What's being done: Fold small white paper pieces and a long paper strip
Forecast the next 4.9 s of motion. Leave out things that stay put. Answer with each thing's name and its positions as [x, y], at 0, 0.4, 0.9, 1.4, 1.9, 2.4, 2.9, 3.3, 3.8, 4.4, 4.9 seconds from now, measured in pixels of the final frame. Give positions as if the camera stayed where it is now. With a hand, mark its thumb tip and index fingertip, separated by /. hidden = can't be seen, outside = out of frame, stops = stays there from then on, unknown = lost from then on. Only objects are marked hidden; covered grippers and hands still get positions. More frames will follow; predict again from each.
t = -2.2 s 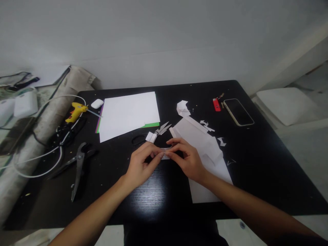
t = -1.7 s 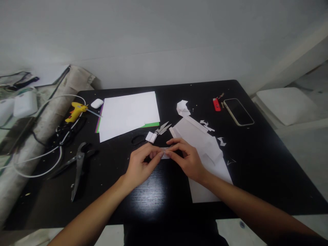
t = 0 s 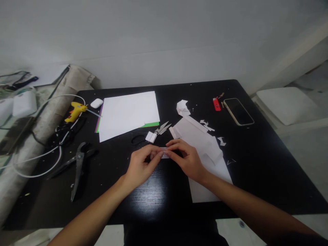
small folded white paper: [165, 152] [164, 152] [163, 149] [162, 149] [162, 146] [161, 145] [162, 148] [161, 151] [161, 157] [162, 154] [162, 152]
left hand: [162, 153]/[163, 153] [162, 154]/[163, 153] [160, 151]/[161, 151] [158, 146]/[158, 144] [165, 157]/[156, 139] [156, 148]/[154, 139] [155, 147]/[154, 139] [156, 147]/[154, 140] [158, 148]/[154, 142] [160, 148]/[159, 144] [157, 145]/[160, 142]
right hand: [166, 151]/[166, 152] [166, 152]/[167, 152] [169, 149]/[168, 140] [166, 150]/[165, 149] [167, 149]/[168, 148] [168, 149]/[173, 151] [169, 152]/[171, 137] [164, 155]/[166, 155] [165, 153]/[166, 158] [163, 155]/[166, 150] [163, 156]/[167, 150]

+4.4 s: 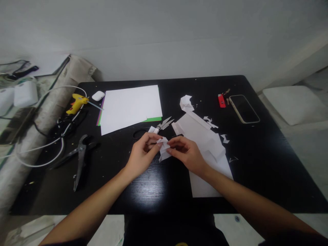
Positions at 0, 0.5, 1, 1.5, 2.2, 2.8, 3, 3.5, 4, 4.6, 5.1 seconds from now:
left hand: [162, 143]/[161, 139] [159, 140]/[163, 137] [159, 140]/[160, 138] [161, 145]/[160, 145] [162, 146]/[162, 141] [166, 149]/[163, 141] [171, 159]/[164, 141] [169, 153]/[162, 145] [172, 159]/[164, 143] [159, 144]/[159, 143] [159, 143]/[155, 139]
right hand: [166, 150]/[168, 145] [166, 151]/[169, 145] [167, 150]/[172, 136] [169, 148]/[172, 135] [168, 148]/[169, 140] [169, 145]/[171, 143] [170, 144]/[173, 142] [169, 149]/[168, 145] [168, 151]/[167, 140] [166, 151]/[165, 140] [165, 153]/[171, 148]

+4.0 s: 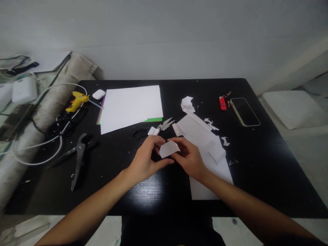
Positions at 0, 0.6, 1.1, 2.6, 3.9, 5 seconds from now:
small folded white paper: [169, 149] [165, 146] [162, 146] [163, 149] [167, 152] [166, 151]
left hand: [172, 160]/[165, 144] [159, 145]/[160, 143] [159, 143]/[156, 140] [157, 143]/[161, 144] [163, 149]/[166, 148] [163, 153]/[164, 143]
right hand: [168, 152]/[168, 141] [166, 152]/[165, 140] [165, 155]/[171, 149] [168, 152]/[165, 149] [168, 149]/[170, 147] [169, 148]/[168, 145]

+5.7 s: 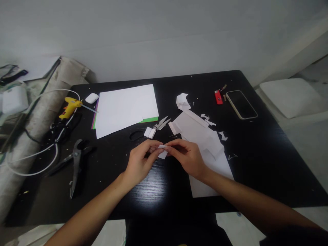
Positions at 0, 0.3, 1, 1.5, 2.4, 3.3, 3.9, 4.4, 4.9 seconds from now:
left hand: [162, 149]/[162, 146] [162, 150]/[162, 144] [160, 148]/[162, 146] [159, 146]/[160, 144] [164, 152]/[164, 145] [167, 156]/[167, 142] [166, 156]/[165, 142] [166, 156]/[166, 142] [165, 154]/[163, 141]

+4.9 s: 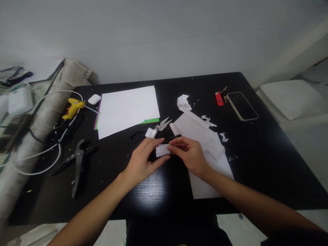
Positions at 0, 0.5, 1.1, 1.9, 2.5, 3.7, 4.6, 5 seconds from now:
left hand: [166, 155]/[164, 142] [161, 147]/[158, 147] [160, 146]/[157, 149] [160, 146]/[159, 146] [160, 146]/[160, 149] [162, 148]/[162, 151] [160, 143]/[160, 146] [156, 148]/[163, 138]

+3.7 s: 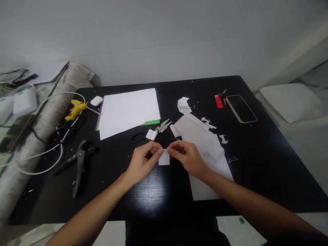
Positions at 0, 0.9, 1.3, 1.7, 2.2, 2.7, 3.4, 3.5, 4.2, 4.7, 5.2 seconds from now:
small folded white paper: [164, 157] [163, 152] [164, 149] [166, 150] [166, 148] [157, 146] [164, 147] [164, 147] [165, 149] stops
left hand: [163, 150]/[162, 152] [160, 145]/[161, 147] [157, 149]/[163, 140] [160, 152]/[165, 139] [161, 154]/[168, 143] [155, 143]/[157, 144] [160, 146]/[158, 138] [161, 148]/[158, 137] [163, 151]/[158, 138] [164, 152]/[157, 138] [166, 150]/[162, 153]
right hand: [165, 149]/[167, 151] [168, 154]/[164, 144] [169, 150]/[166, 142] [171, 146]/[166, 140] [168, 151]/[166, 138] [163, 162]/[164, 147] [165, 155]/[169, 145] [165, 156]/[170, 143] [165, 152]/[169, 144] [163, 153]/[165, 151] [164, 152]/[166, 151]

